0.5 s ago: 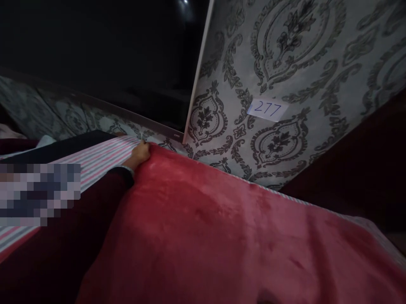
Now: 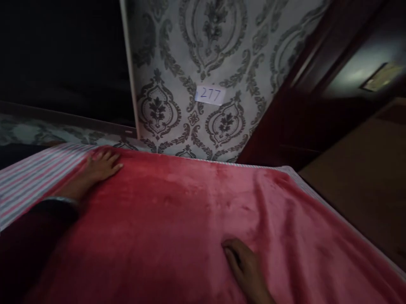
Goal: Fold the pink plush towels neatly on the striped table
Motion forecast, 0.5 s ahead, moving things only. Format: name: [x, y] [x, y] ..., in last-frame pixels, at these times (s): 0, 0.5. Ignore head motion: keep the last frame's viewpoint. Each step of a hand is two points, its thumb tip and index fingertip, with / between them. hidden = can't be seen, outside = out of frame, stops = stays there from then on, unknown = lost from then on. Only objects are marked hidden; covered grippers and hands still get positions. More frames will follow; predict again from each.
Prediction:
pink plush towel: [203, 228] [190, 219]
right hand: [228, 249]/[220, 248] [232, 242]/[224, 238]

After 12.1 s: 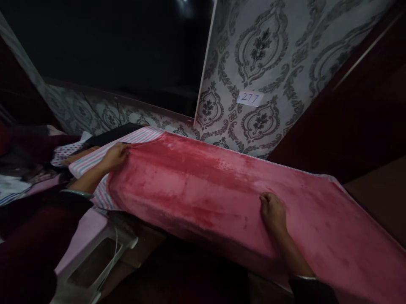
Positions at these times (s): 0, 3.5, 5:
pink plush towel: [235, 198] [230, 174] [227, 188]
left hand: [129, 152]/[134, 151] [122, 75]/[122, 68] unknown

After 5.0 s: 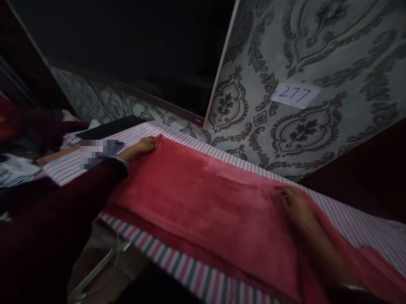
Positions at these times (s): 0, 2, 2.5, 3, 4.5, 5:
pink plush towel: [238, 215] [217, 205] [225, 205] [218, 208] [216, 194] [237, 222]
right hand: [279, 195]/[273, 191] outside outside [309, 301]/[292, 260] outside outside

